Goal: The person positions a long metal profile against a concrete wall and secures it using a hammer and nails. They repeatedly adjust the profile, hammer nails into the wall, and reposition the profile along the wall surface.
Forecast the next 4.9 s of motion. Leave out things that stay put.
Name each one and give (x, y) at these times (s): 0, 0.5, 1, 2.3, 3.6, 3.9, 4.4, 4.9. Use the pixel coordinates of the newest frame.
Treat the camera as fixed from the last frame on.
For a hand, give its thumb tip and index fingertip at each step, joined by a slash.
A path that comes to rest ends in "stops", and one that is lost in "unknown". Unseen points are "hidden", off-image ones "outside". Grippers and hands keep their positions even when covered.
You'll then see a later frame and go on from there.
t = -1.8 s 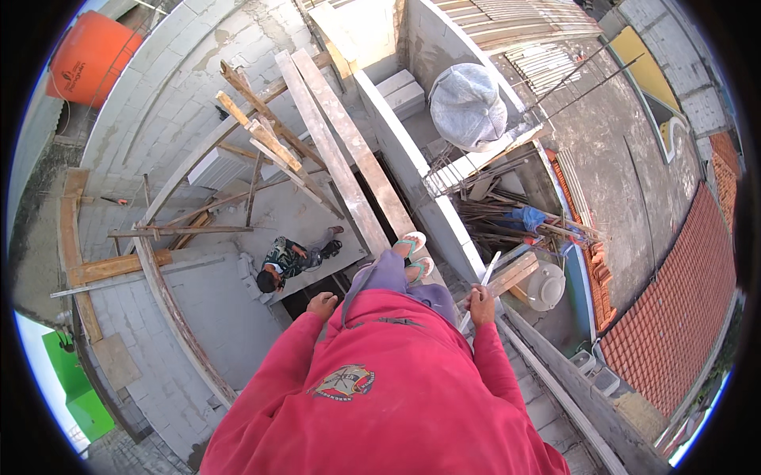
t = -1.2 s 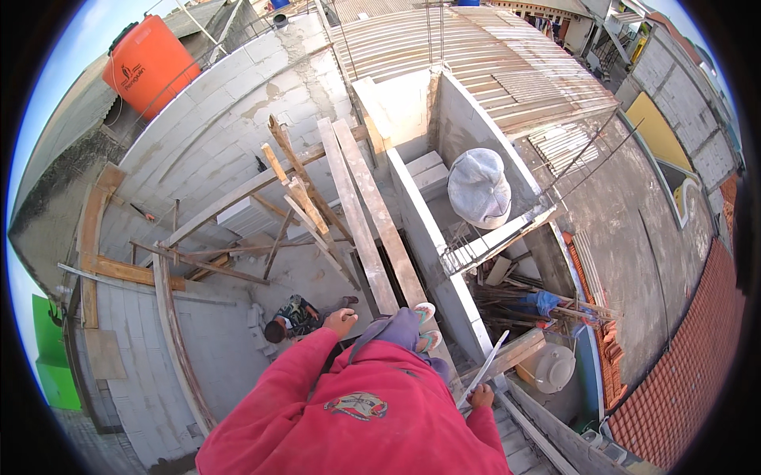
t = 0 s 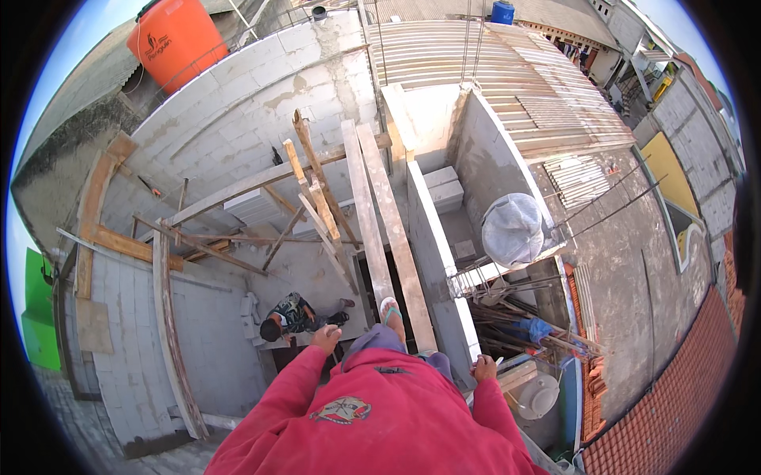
left hand: (340, 331)/(336, 328) (341, 331)/(337, 327) (331, 323)/(329, 321) (316, 318)/(316, 319) (345, 259)/(343, 264) (338, 241)/(337, 247) (328, 259)/(327, 267) (320, 218)/(318, 225)
right hand: (480, 356)/(477, 355) (484, 350)/(481, 348) (478, 335)/(475, 334) (457, 286)/(454, 287) (450, 206)/(448, 210) (443, 201)/(442, 205) (430, 208)/(429, 213) (423, 199)/(421, 203)

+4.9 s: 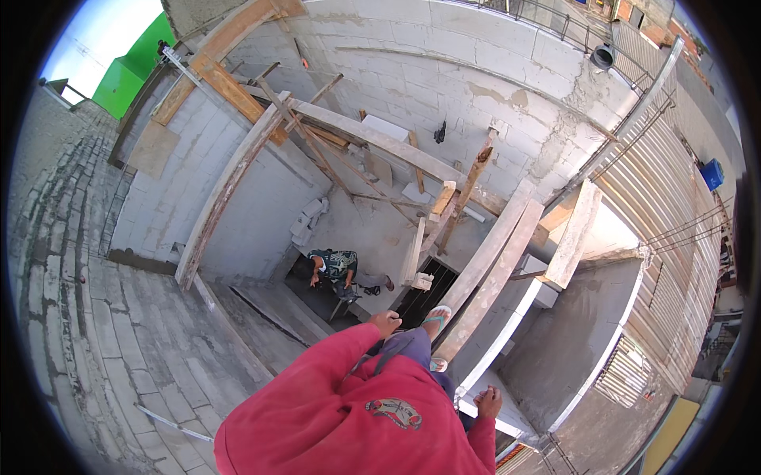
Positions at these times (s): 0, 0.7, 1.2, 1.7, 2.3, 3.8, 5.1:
left hand: (400, 321)/(396, 316) (453, 294)/(452, 292) (483, 334)/(483, 327) (464, 324)/(464, 316) (477, 331)/(478, 322) (475, 330)/(476, 321) (482, 330)/(484, 321)
right hand: (490, 388)/(487, 385) (441, 423)/(440, 419) (412, 430)/(411, 426) (414, 431)/(413, 427) (417, 431)/(417, 426) outside (411, 415)/(409, 414)

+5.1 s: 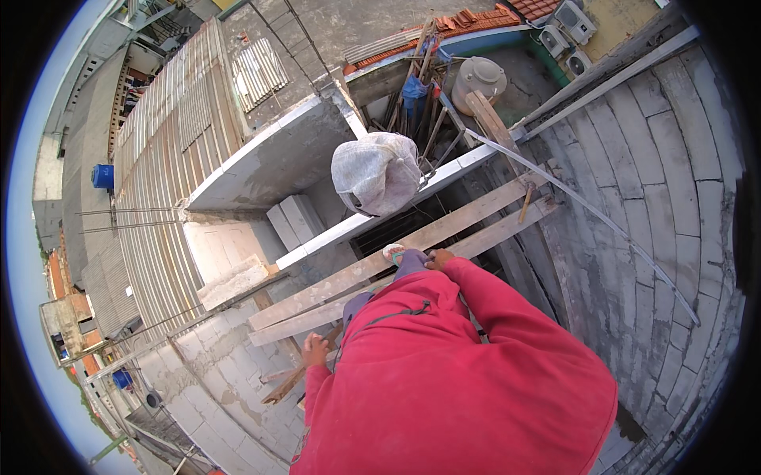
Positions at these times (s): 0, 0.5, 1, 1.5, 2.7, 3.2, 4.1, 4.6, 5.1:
left hand: (313, 334)/(312, 331) (315, 330)/(314, 327) (338, 252)/(337, 245) (401, 199)/(381, 197) (383, 231)/(376, 231) (410, 302)/(406, 303) (400, 299)/(397, 299) (392, 300)/(389, 299) (393, 283)/(390, 282)
right hand: (423, 266)/(428, 260) (435, 255)/(436, 253) (455, 293)/(457, 291) (497, 281)/(496, 282) (531, 251)/(527, 252) (527, 246)/(523, 248) (519, 235)/(516, 238) (511, 229)/(508, 232) (521, 229)/(518, 231)

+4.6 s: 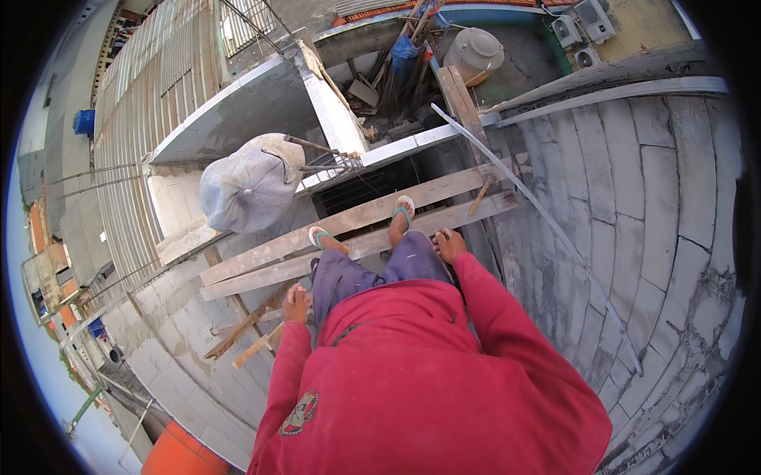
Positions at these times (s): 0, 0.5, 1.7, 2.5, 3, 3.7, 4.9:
long metal profile: (558, 229) (558, 229) (558, 229) (558, 229) (558, 229) (558, 229) (554, 247)
left hand: (300, 287)/(300, 284) (302, 271)/(302, 267) (307, 264)/(308, 261) (309, 252)/(310, 248) (322, 209)/(323, 205) (384, 188)/(379, 186) (517, 192)/(519, 184)
right hand: (437, 233)/(435, 234) (451, 234)/(449, 234) (456, 225)/(454, 224) (461, 241)/(458, 240) (462, 268)/(459, 266) (536, 239)/(533, 237) (468, 184)/(473, 188)

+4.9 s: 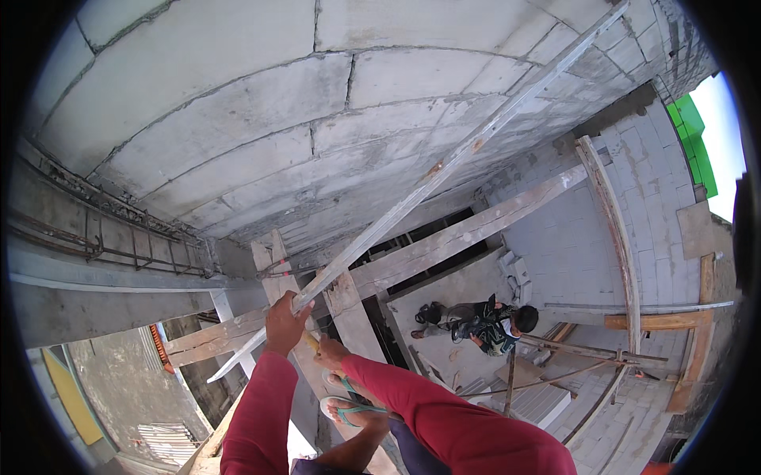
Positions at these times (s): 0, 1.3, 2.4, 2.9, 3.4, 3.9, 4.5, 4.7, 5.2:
long metal profile: (416, 197) hidden (583, 11) (550, 27) (534, 68) (549, 52) (542, 44) (538, 43) (544, 46)
claw hammer with wooden handle: (312, 341) (675, 300) hidden (720, 136) (672, 57) (655, 37) (622, 20) (623, 21) (626, 26)
left hand: (312, 306)/(296, 296) (118, 457)/(93, 421) (152, 442)/(138, 418) (183, 371)/(167, 366) (181, 403)/(168, 377) (232, 282)/(209, 259) (280, 214)/(249, 200) (277, 224)/(245, 212) (265, 255)/(232, 249)
right hand: (317, 356)/(323, 342) (669, 330)/(661, 325) unknown

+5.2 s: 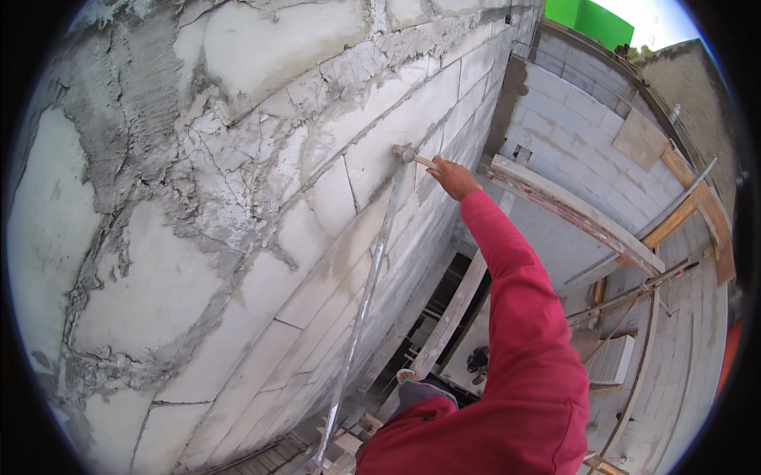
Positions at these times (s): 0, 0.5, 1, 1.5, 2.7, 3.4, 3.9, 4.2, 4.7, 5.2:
long metal profile: (369, 291) (376, 296) (376, 303) (373, 301) (397, 296) (381, 301) (362, 336) (349, 351) (406, 368) (372, 400)
claw hammer with wooden handle: (422, 162) (424, 152) (422, 155) (418, 157) (447, 126) (465, 131) (405, 139) (394, 200) (447, 228) (456, 328)
left hand: (326, 464)/(316, 466) outside outside outside outside outside outside outside outside (364, 473)/(351, 472)
right hand: (427, 169)/(435, 164) (433, 161)/(443, 156) (433, 164)/(441, 158) (429, 165)/(439, 158) (445, 145)/(459, 142) (449, 124)/(445, 115) (390, 144)/(393, 139) (375, 165)/(375, 152) (437, 218)/(435, 214) (443, 323)/(442, 309)

